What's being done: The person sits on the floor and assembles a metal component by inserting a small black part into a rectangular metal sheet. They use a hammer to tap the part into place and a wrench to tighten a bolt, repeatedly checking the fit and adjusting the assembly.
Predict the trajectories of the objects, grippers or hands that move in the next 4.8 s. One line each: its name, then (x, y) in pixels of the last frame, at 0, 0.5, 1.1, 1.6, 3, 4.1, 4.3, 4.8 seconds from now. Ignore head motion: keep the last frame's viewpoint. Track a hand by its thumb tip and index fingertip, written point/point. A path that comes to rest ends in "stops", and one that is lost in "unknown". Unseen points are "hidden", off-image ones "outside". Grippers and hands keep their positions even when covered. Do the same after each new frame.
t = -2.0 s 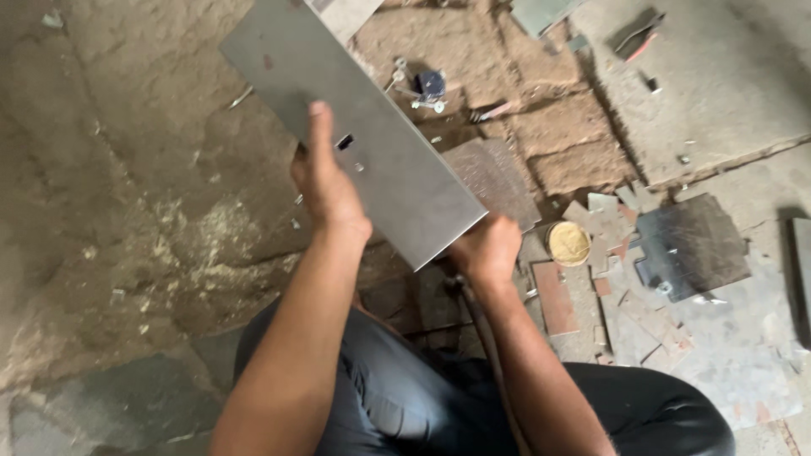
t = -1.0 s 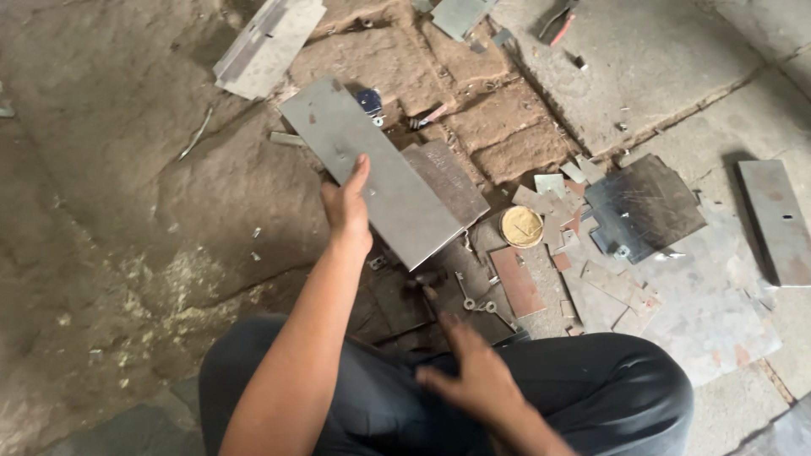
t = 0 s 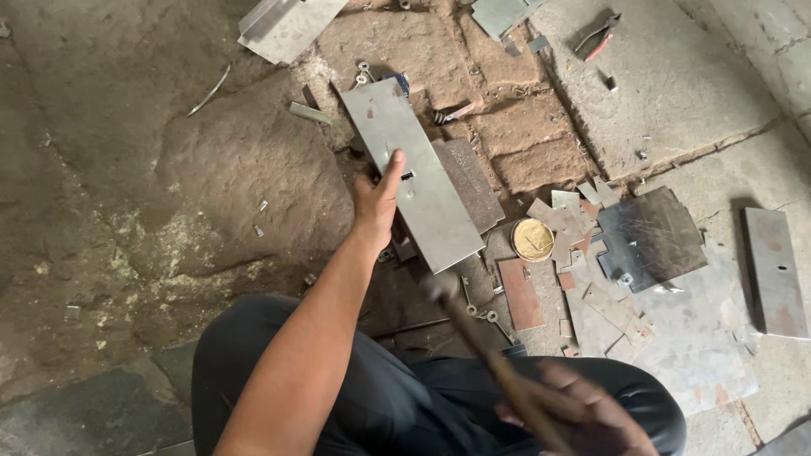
rectangular metal panel with black lock: (412, 175) (413, 175) (413, 183) (415, 183) (438, 251) (443, 233) stops
wooden-handled ball-peen hammer: (501, 367) (474, 272) (475, 258) (503, 248) (550, 366) (559, 360) (559, 360) (544, 335)
left hand: (399, 156)/(397, 161) (399, 157)/(398, 162) (400, 160)/(399, 160) (400, 161)/(401, 162) (438, 275)/(410, 217) (441, 239)/(413, 216) (443, 244)/(413, 228) (450, 243)/(409, 230)
right hand: (525, 434)/(511, 367) (489, 327)/(491, 272) (501, 329)/(502, 287) (511, 326)/(520, 280) (562, 420)/(567, 382) (558, 420)/(573, 369) (557, 421)/(572, 371) (556, 399)/(565, 347)

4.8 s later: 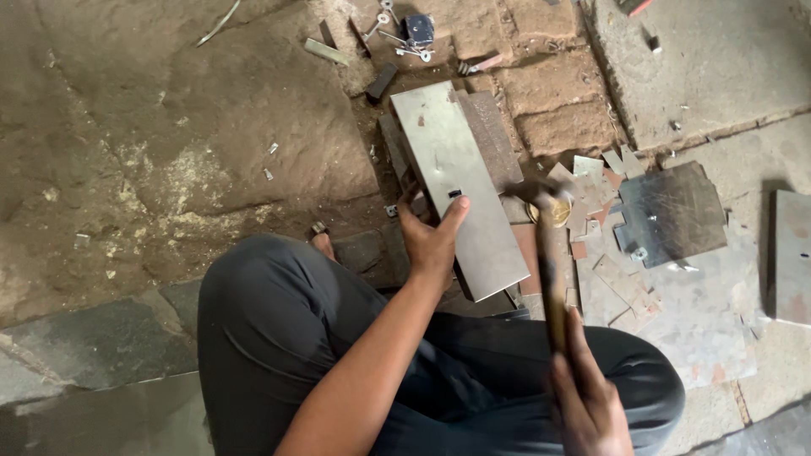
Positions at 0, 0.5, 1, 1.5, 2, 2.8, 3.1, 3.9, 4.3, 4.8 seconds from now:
rectangular metal panel with black lock: (459, 190) (458, 191) (454, 191) (431, 180) (394, 103) (479, 134) (474, 199) (503, 192) (513, 225) (512, 229)
wooden-handled ball-peen hammer: (554, 298) (537, 243) (500, 243) (553, 240) (531, 260) stops
pair of silver keys on a ring: (490, 275) (490, 275) (490, 275) (490, 275) (490, 275) (454, 279) (483, 247) (493, 262) (483, 271) (484, 283)
left hand: (464, 199)/(422, 184) (463, 202)/(421, 185) (459, 201)/(421, 185) (405, 178)/(412, 177) (384, 113)/(384, 89) (443, 210)/(439, 118) (451, 230)/(465, 158) (462, 245)/(476, 169) (457, 258)/(487, 203) (459, 265)/(474, 216)
right hand: (556, 362)/(571, 314) (535, 298)/(545, 246) (509, 306)/(520, 258) (544, 277)/(572, 238) (460, 290)/(465, 286) (468, 266)/(463, 269) (493, 269)/(496, 234) (506, 262)/(489, 248) (483, 280)/(467, 287) (480, 287)/(463, 301)

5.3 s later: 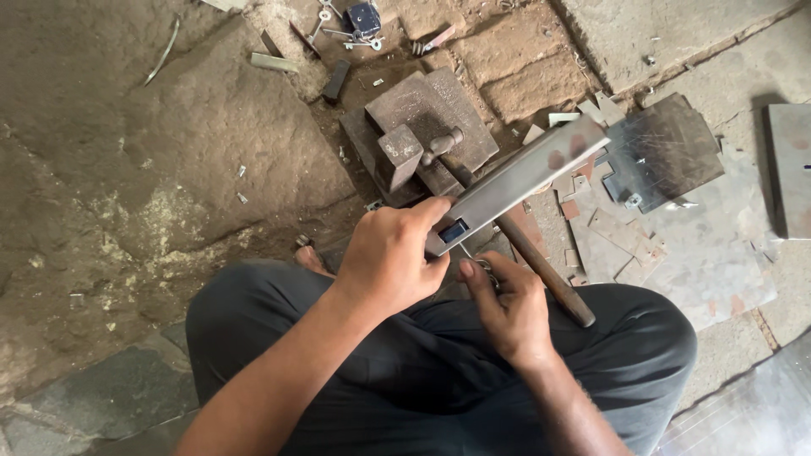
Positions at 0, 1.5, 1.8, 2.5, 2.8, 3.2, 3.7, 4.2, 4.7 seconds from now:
rectangular metal panel with black lock: (485, 205) (469, 222) (447, 187) (428, 218) (419, 197) (375, 155) (364, 141) (328, 141) (352, 142)
pair of silver keys on a ring: (480, 265) (474, 274) (476, 273) hidden hidden hidden hidden (444, 251) (444, 251)
left hand: (445, 254)/(445, 204) (439, 254)/(454, 203) (427, 224)/(423, 180) (418, 220)/(419, 221) (417, 200)/(425, 199) (381, 158)/(363, 145) (386, 168)/(356, 144) (338, 118)/(310, 101) (362, 122)/(336, 108)
right hand: (464, 266)/(465, 277) (472, 255)/(477, 299) (476, 258)/(497, 296) (573, 263)/(496, 237) (488, 298)/(469, 237) (433, 247)/(431, 190) (442, 243)/(438, 212) (479, 240)/(514, 200) (474, 244)/(503, 215)

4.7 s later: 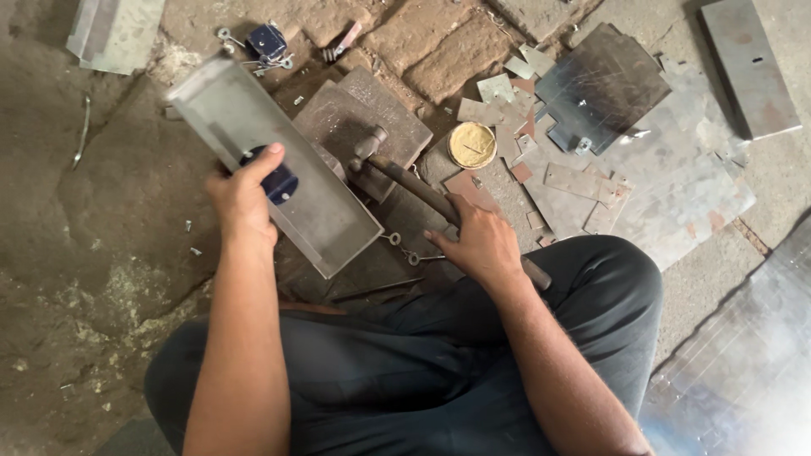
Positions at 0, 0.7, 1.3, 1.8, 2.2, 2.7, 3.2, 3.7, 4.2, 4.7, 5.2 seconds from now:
rectangular metal panel with black lock: (276, 168) (305, 159) (309, 147) (313, 146) (279, 136) (342, 205) (322, 189) (324, 192) (320, 192) (262, 161) (276, 159)
wooden-handled ball-peen hammer: (450, 212) (475, 208) (361, 234) (365, 237) (435, 251) (458, 242) (405, 227) (376, 207) (369, 216) (500, 217) (511, 238)
left hand: (277, 148)/(251, 139) (299, 138)/(295, 140) (310, 135)/(294, 133) (312, 138)/(298, 138) (292, 134)/(279, 130) (350, 206)/(293, 176) (327, 196)/(282, 143) (330, 197)/(286, 142) (325, 193)/(295, 145) (283, 193)/(261, 164) (285, 188)/(271, 168)
right hand: (428, 235)/(451, 197) (490, 239)/(477, 217) (425, 270)/(410, 222) (419, 267)/(405, 218) (472, 282)/(459, 231) (489, 283)/(481, 234) (440, 264)/(426, 214) (421, 250)/(406, 206) (416, 246)/(400, 205) (519, 240)/(523, 205) (386, 244)/(396, 226)

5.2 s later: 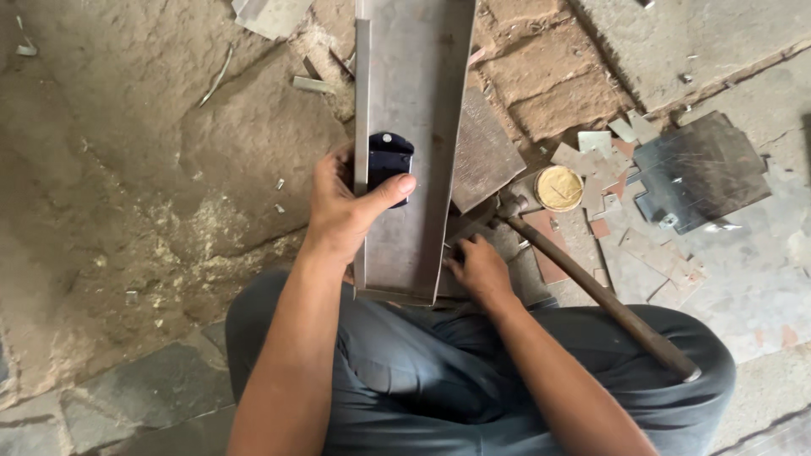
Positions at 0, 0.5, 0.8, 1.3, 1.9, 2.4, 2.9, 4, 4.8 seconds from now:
rectangular metal panel with black lock: (408, 152) (405, 162) (426, 161) (371, 291) (349, 316) (388, 338) (449, 334) (467, 347) (580, 250)
pair of silver keys on a ring: (469, 253) (470, 240) (471, 232) (440, 278) (428, 289) (429, 307) (477, 374) (495, 405) (576, 299)
left hand: (409, 180)/(398, 158) (401, 172)/(401, 159) (431, 215)/(409, 185) (289, 213)/(390, 214) (358, 203)/(399, 247) (407, 262)/(450, 244) (450, 447)/(535, 326) (481, 426)/(509, 351) (562, 377)/(545, 240)
right hand: (447, 259)/(459, 245) (455, 255)/(462, 245) (474, 240)/(468, 242) (460, 285)/(440, 274) (444, 293)/(421, 301) (439, 314)/(424, 312) (484, 376)/(491, 415) (490, 357)/(487, 415) (530, 292)/(523, 272)

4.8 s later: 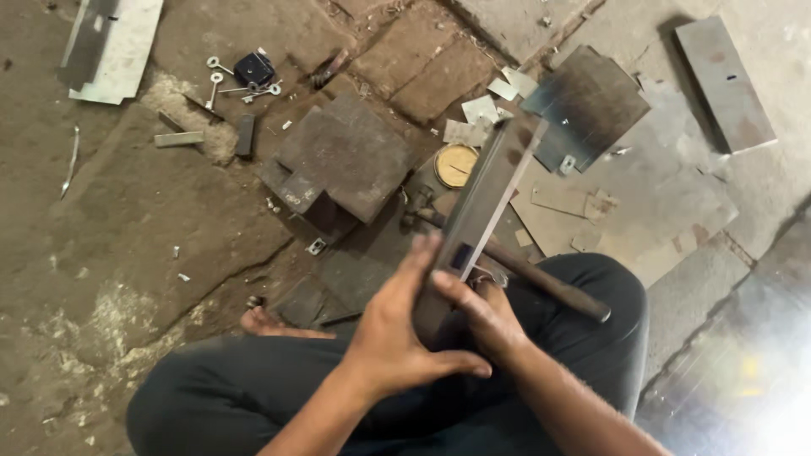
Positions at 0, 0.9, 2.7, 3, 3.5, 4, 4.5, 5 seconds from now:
rectangular metal panel with black lock: (471, 228) (351, 271) (418, 194) (403, 202) (419, 176) (413, 185) (390, 189) (443, 266)
pair of silver keys on a ring: (482, 276) (405, 329) hidden (387, 249) (409, 236) (413, 240) (392, 239) (430, 309)
left hand: (478, 362)/(426, 234) (373, 327)/(352, 303) (393, 238)/(393, 207) (370, 232)/(372, 198) (357, 239)/(366, 188) (357, 237)/(369, 191) (374, 236)/(360, 198) (401, 293)/(404, 263)
right hand: (442, 281)/(438, 260) (402, 335)/(394, 324) (405, 256)/(406, 244) (395, 259)/(398, 250) (407, 248)/(409, 266) (426, 236)/(413, 273) (409, 243)/(396, 233) (482, 288)/(453, 260)

